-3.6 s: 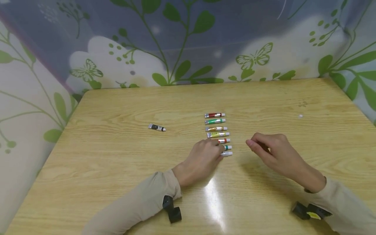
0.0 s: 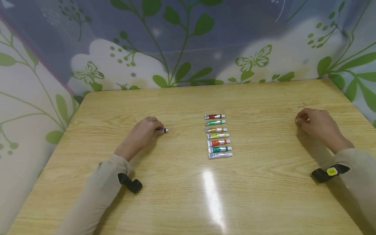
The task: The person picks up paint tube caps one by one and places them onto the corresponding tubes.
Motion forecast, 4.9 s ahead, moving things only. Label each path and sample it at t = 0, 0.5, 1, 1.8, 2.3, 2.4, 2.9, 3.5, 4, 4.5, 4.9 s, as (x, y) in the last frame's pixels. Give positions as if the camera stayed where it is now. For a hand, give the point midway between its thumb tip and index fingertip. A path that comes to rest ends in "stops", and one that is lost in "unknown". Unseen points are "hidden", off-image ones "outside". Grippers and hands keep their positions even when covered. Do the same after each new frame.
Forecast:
black paint tube: (160, 130) (173, 127) (189, 128) (206, 139) (210, 152) (212, 155) (215, 156) stops
small white tube cap: (297, 119) (279, 119) (264, 121) (242, 140) (236, 148) (234, 151) (230, 157) stops
left hand: (166, 130) (175, 125) (189, 125) (206, 139) (210, 148) (212, 151) (214, 156) stops
right hand: (292, 120) (275, 121) (260, 122) (239, 139) (234, 147) (232, 150) (229, 155) stops

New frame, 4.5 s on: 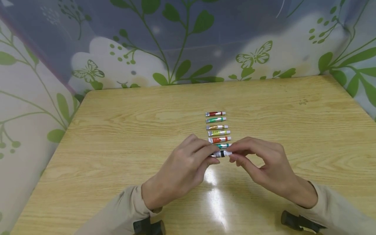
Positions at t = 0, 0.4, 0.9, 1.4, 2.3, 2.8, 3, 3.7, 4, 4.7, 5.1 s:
black paint tube: (219, 154) (218, 154) (219, 155) (218, 155) (218, 156) (219, 156) (219, 157) (218, 155) (219, 155) (221, 158) (224, 162)
small white tube cap: (230, 153) (229, 153) (229, 154) (229, 154) (228, 154) (228, 155) (228, 156) (228, 154) (228, 154) (229, 157) (231, 162)
left hand: (217, 154) (217, 154) (218, 155) (217, 155) (217, 156) (218, 156) (218, 156) (217, 155) (217, 155) (220, 158) (223, 162)
right hand: (228, 151) (229, 152) (228, 152) (227, 153) (227, 153) (227, 154) (227, 154) (225, 153) (226, 153) (227, 155) (230, 159)

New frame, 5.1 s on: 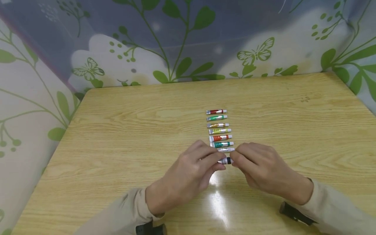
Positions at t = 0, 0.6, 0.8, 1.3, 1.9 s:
black paint tube: (225, 161) (231, 159) (230, 157) (227, 153) (226, 157)
small white tube cap: (232, 161) (235, 156) (235, 155) (237, 152) (233, 157)
left hand: (223, 161) (225, 155) (224, 152) (221, 154) (219, 157)
right hand: (231, 158) (236, 160) (234, 157) (244, 143) (243, 141)

